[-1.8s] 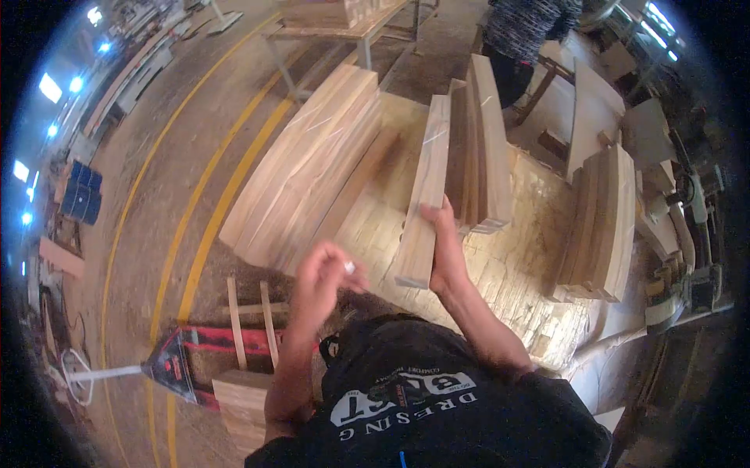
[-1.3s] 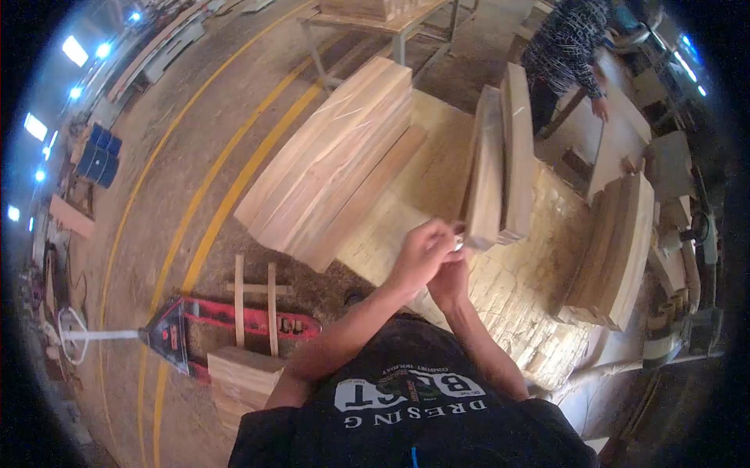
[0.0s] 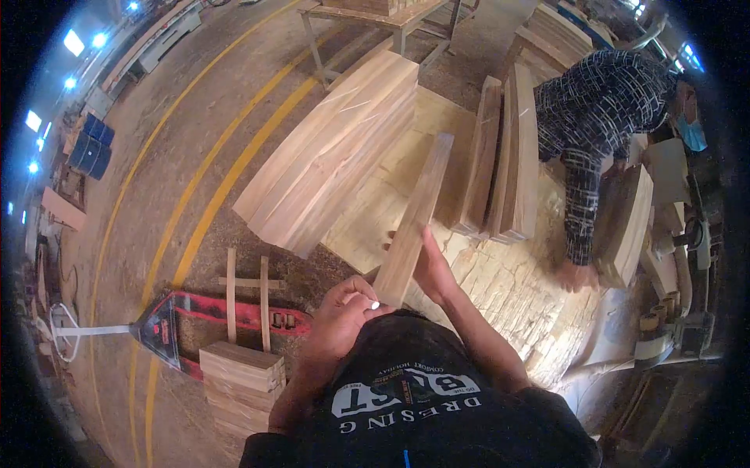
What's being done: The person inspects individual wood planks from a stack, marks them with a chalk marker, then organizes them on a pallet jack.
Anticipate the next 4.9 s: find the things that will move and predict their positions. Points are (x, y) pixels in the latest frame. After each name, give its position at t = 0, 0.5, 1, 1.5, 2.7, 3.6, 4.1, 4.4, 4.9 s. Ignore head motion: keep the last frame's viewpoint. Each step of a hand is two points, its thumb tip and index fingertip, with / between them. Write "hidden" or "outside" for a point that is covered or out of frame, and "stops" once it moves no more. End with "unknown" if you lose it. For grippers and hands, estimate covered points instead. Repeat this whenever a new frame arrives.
white chalk stick: (374, 305) (322, 286) (368, 298) (327, 319) (345, 279) (464, 239) (343, 269) (381, 289) (391, 277)
wood plank: (416, 219) (385, 211) (417, 231) (437, 167) (432, 198) (492, 149) stops
wood plank: (336, 140) (336, 140) (336, 140) (336, 140) (336, 140) (336, 140) (353, 146) (426, 151) (449, 171)
left hand: (367, 297)/(368, 299) (329, 264)/(332, 264) (361, 288)/(366, 291) (320, 312)/(320, 312) (340, 271)/(342, 276) (453, 227)/(451, 230) (333, 268)/(333, 269) (376, 284)/(376, 284) (385, 277)/(383, 275)
right hand: (424, 225)/(408, 222) (412, 187)/(384, 162) (422, 217)/(401, 198) (501, 74)/(449, 78) (449, 203)/(424, 201) (439, 246)/(416, 239) (347, 166)/(348, 170) (439, 168)/(415, 163) (472, 159)/(447, 156)

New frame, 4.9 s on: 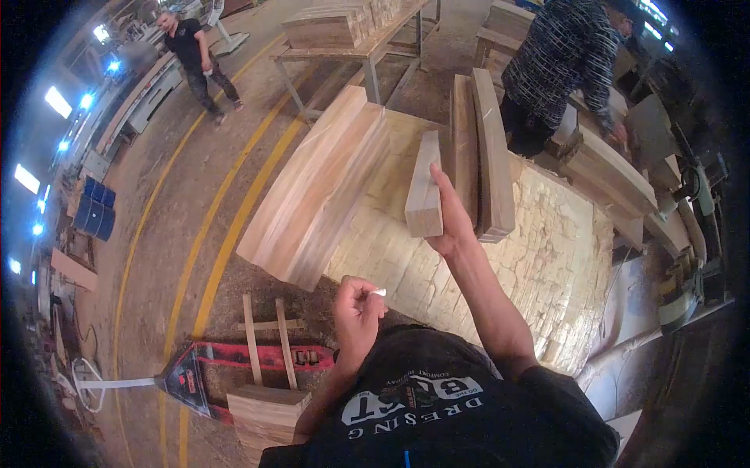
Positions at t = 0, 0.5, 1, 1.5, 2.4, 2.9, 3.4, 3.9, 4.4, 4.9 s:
white chalk stick: (380, 292) (384, 289) (329, 241) (452, 235) hidden hidden hidden (280, 278) (374, 296) (397, 273)
wood plank: (424, 184) (418, 194) (414, 188) (465, 145) hidden hidden hidden hidden hidden hidden
bundle of wood planks: (483, 156) (483, 156) (483, 156) (483, 156) (501, 158) (621, 227) (623, 221) stops
wood plank: hidden hidden hidden hidden hidden hidden hidden (338, 182) (407, 177) (462, 173)
left hand: (375, 293)/(372, 291) (383, 287)/(376, 285) (333, 243)/(330, 246) (444, 231)/(447, 231) (457, 169)/(464, 175) (588, 219)/(582, 221) (569, 234)/(568, 235) (282, 277)/(287, 273) (371, 294)/(373, 293) (399, 273)/(392, 272)
right hand: (436, 168)/(414, 171) (425, 197)/(409, 200) (420, 202)/(409, 200) (506, 208)/(447, 210) (527, 169)/(510, 168) (614, 265)/(602, 259) (614, 300)/(609, 296) (431, 248)/(425, 239) (419, 183)/(399, 194) (482, 177)/(450, 167)

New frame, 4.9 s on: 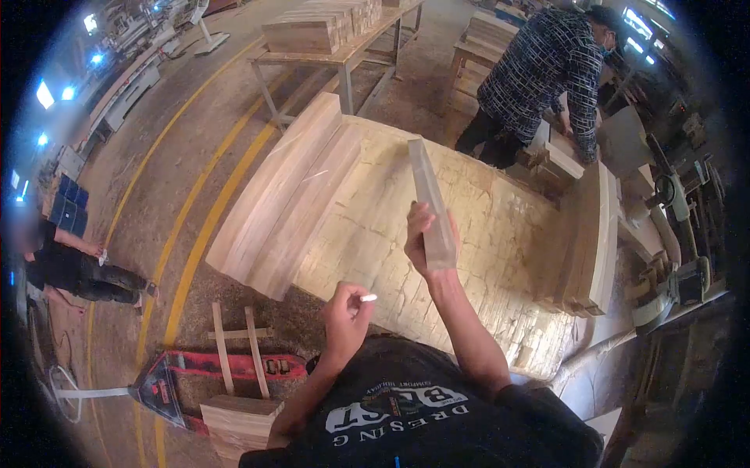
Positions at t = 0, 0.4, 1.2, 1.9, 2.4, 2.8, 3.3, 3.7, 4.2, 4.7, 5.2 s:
white chalk stick: (368, 297) (422, 254) (274, 296) (349, 297) (300, 196) (293, 300) (326, 300) (354, 308) (397, 272) (345, 278) (295, 222)
wood plank: (431, 205) (414, 192) (443, 188) (443, 188) (443, 188) hidden hidden hidden hidden hidden hidden
wood plank: (307, 208) (307, 208) (307, 208) (406, 204) (408, 196) (446, 186) stops
wood plank: hidden hidden hidden (328, 209) (328, 209) (328, 209) (314, 206) (384, 204) (389, 212) (391, 208) (401, 194)
left hand: (370, 297)/(363, 296) (419, 257)/(413, 254) (271, 297)/(273, 298) (347, 298)/(345, 296) (313, 202)/(303, 209) (291, 300)/(291, 303) (321, 302)/(321, 302) (352, 308)/(350, 306) (398, 273)/(389, 272) (347, 277)/(341, 278) (306, 229)/(300, 235)
right hand: (450, 209)/(421, 198) (427, 185)/(401, 185) (390, 221)/(405, 204) (417, 207)/(399, 214) (412, 188)/(398, 196) (435, 210)/(447, 198) (342, 234)/(363, 218) (392, 215)/(379, 222) (393, 194)/(381, 206) (381, 224)/(387, 221) (395, 200)/(399, 200)

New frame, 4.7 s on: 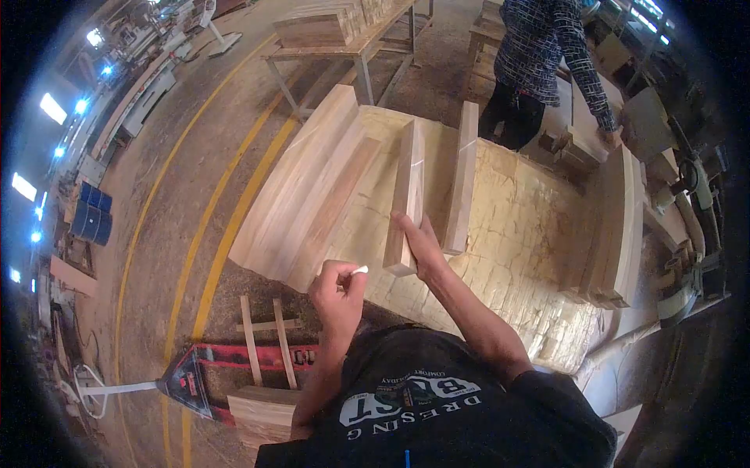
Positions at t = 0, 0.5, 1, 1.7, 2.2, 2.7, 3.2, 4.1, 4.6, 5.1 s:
white chalk stick: (360, 270) (307, 215) (306, 294) (328, 288) (340, 281) (355, 278) (311, 274) (274, 285) (319, 285) (359, 307)
wood plank: (405, 197) (416, 182) (465, 164) (459, 167) (459, 167) (459, 167) (459, 167) hidden hidden hidden
wood plank: (336, 205) (336, 205) (336, 205) (317, 212) (326, 210) (371, 205) (442, 152) (466, 156) stops
wood plank: hidden hidden hidden hidden hidden hidden (285, 176) (285, 176) (305, 179) (392, 207)
left hand: (362, 269)/(355, 271) (318, 223)/(312, 228) (299, 294)/(300, 299) (325, 289)/(322, 292) (342, 284)/(335, 279) (361, 283)/(353, 277) (303, 273)/(299, 273) (270, 287)/(270, 288) (311, 281)/(304, 285) (362, 306)/(356, 302)
right hand: (397, 214)/(406, 210) (410, 188)/(417, 188) (450, 198)/(472, 186) (347, 234)/(365, 217) (379, 220)/(395, 193) (376, 192)/(365, 202) (441, 178)/(443, 167) (458, 181)/(473, 151) (317, 200)/(304, 206) (391, 211)/(379, 216)

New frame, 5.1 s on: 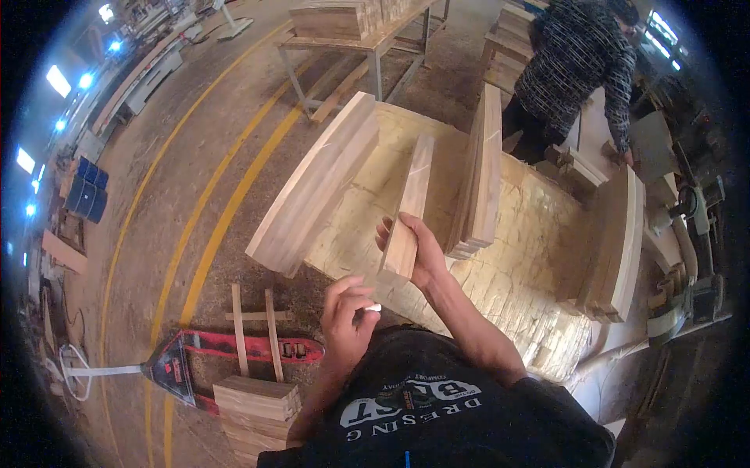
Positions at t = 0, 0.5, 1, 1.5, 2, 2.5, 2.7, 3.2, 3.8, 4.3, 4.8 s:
white chalk stick: (373, 308) (400, 283) (314, 252) (432, 253) (270, 267) (361, 313) (353, 303) (394, 269) (270, 281) (278, 275) (370, 314)
wood plank: (409, 208) (416, 211) (419, 203) (454, 184) (440, 178) stops
wood plank: (305, 170) (305, 170) (305, 170) (305, 170) (301, 173) (371, 185) (392, 196) (400, 198) (499, 146) (485, 154) (485, 154)
wood plank: hidden hidden hidden hidden hidden (308, 187) (308, 187) (308, 187) (308, 187) (312, 187) (373, 210)
left hand: (376, 306)/(371, 302) (400, 288)/(393, 284) (324, 253)/(318, 257) (425, 248)/(426, 253) (262, 270)/(262, 272) (357, 309)/(355, 307) (350, 301)/(348, 298) (394, 270)/(385, 267) (269, 282)/(268, 283) (277, 277)/(278, 279) (368, 313)/(363, 310)
right hand: (408, 213)/(395, 217) (419, 203)/(405, 211) (411, 206)/(417, 198) (423, 259)/(406, 257) (325, 231)/(322, 229) (369, 219)/(383, 212) (397, 220)/(386, 219) (398, 199)/(386, 203) (482, 189)/(504, 169) (364, 224)/(374, 195) (370, 197)/(351, 211)

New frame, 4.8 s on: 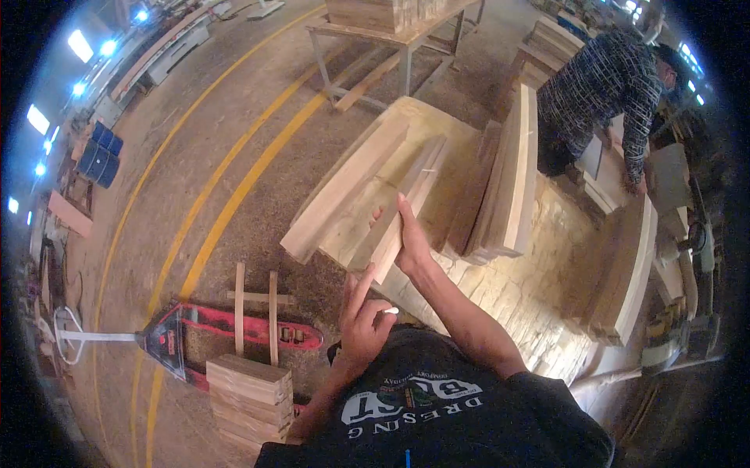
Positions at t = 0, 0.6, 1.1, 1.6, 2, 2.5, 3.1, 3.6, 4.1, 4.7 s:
white chalk stick: (391, 311) (350, 256) (349, 290) (372, 268) (364, 278) (444, 252) (324, 264) (374, 311) (338, 290) (365, 296)
wood plank: (404, 208) (360, 179) (403, 197) (395, 211) (439, 205) (477, 181) stops
wood plank: (343, 185) (343, 185) (343, 185) (343, 185) (343, 185) (343, 185) (352, 188) (409, 212) (369, 210) (407, 178)
left hand: (390, 310)/(385, 307) (345, 252)/(341, 252) (344, 286)/(342, 282) (366, 270)/(356, 270) (356, 265)/(358, 271) (432, 243)/(433, 246) (328, 266)/(323, 264) (369, 308)/(368, 307) (332, 287)/(335, 289) (359, 291)/(357, 292)
right hand: (403, 195)/(381, 206) (408, 179)/(389, 151) (446, 139)/(415, 144) (402, 184)/(382, 194) (442, 211)/(435, 204) (446, 258)/(425, 251) (334, 200)/(353, 207) (422, 213)/(392, 216) (388, 219)/(370, 187) (409, 96)/(430, 94)

